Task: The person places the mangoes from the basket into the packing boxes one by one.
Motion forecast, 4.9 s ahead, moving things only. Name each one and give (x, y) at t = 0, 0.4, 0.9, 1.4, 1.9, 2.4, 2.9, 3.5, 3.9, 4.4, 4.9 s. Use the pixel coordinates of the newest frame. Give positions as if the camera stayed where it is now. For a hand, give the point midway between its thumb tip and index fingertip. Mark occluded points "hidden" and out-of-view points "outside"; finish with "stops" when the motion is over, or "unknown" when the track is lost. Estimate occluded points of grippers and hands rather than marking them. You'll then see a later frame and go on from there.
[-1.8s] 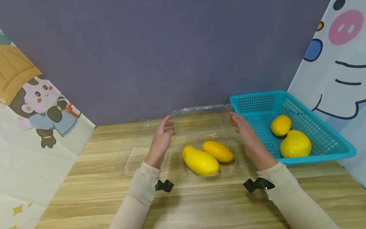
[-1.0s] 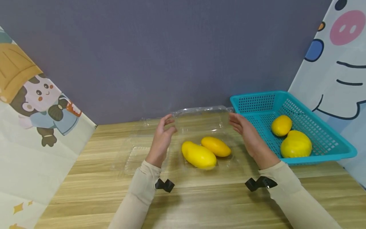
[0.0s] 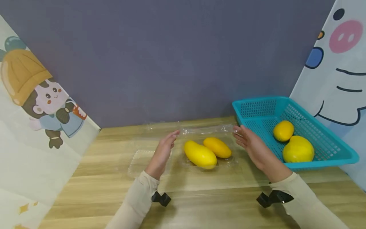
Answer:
left hand: (178, 133) (184, 144) (189, 151) (188, 154) (191, 165) stops
right hand: (240, 125) (242, 134) (241, 142) (241, 147) (242, 152) (237, 160) stops

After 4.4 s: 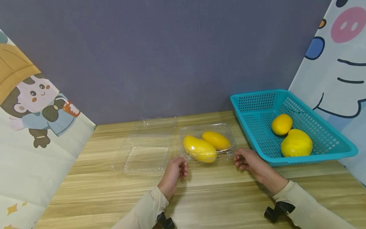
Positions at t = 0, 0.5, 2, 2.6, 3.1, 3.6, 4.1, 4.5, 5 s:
clear plastic clamshell box: (208, 143) (208, 143) (207, 142) (206, 142) (206, 142) (206, 134) (205, 126) (205, 121) (205, 118)
large yellow mango: (200, 149) (200, 149) (200, 149) (200, 149) (198, 147) (198, 139) (198, 131) (199, 125) (198, 122)
small orange-yellow mango: (216, 141) (216, 141) (216, 141) (216, 141) (214, 138) (213, 131) (212, 122) (212, 117) (212, 115)
left hand: (187, 162) (187, 162) (187, 162) (203, 168) (203, 162) (203, 152) (202, 139) (202, 133) (203, 129)
right hand: (237, 157) (236, 157) (235, 157) (220, 164) (216, 159) (214, 148) (214, 136) (213, 131) (215, 127)

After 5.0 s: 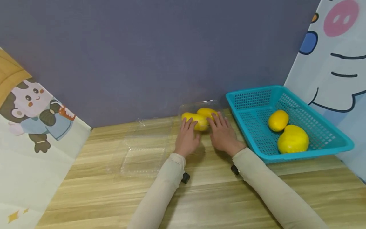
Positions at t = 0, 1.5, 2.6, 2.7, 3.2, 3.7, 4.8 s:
clear plastic clamshell box: (144, 148) (146, 148) (148, 148) (148, 148) (150, 148) (151, 147) (156, 148)
large yellow mango: (293, 140) (293, 140) (293, 140) (293, 140) (289, 141) hidden (278, 144)
left hand: (199, 128) (143, 141) (123, 148) (124, 149) (123, 151) (124, 152) (128, 153)
right hand: (211, 126) (219, 160) (232, 144) (237, 141) (289, 130) unknown

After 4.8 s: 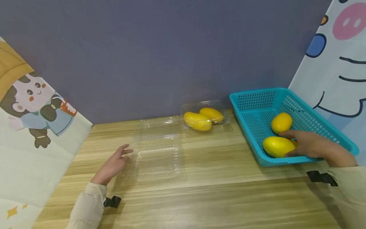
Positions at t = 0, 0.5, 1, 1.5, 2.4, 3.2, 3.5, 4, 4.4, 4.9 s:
clear plastic clamshell box: (157, 148) (160, 148) (164, 148) (166, 150) stops
large yellow mango: (281, 147) (277, 146) (276, 146) (275, 143) (266, 126) (245, 123) (237, 125) (212, 130) (193, 138) (182, 146)
left hand: (129, 151) (130, 153) (136, 154) (138, 153) (140, 147) (143, 149) stops
right hand: (286, 146) (281, 145) (280, 146) (280, 144) (268, 128) (249, 124) (239, 126) (216, 131) (196, 139) (184, 148)

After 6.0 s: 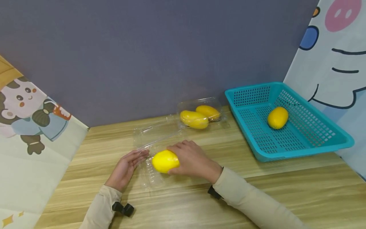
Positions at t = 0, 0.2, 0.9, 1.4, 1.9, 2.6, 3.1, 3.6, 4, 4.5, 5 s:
large yellow mango: (168, 162) (168, 162) (167, 164) (166, 162) (164, 163) (158, 164) (157, 164) (156, 164) (156, 164) (156, 164) (161, 166)
right hand: (169, 162) (169, 162) (172, 162) (170, 162) (169, 161) (162, 163) (158, 163) (156, 165) (156, 166) (155, 164) (170, 150)

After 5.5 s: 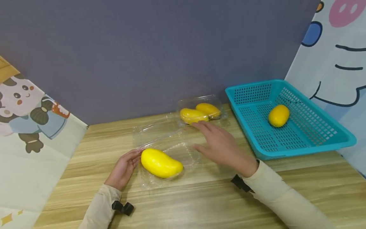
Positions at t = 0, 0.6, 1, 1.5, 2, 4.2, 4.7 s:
right hand: (194, 136) (230, 114) (243, 111) (257, 113) (265, 94) unknown

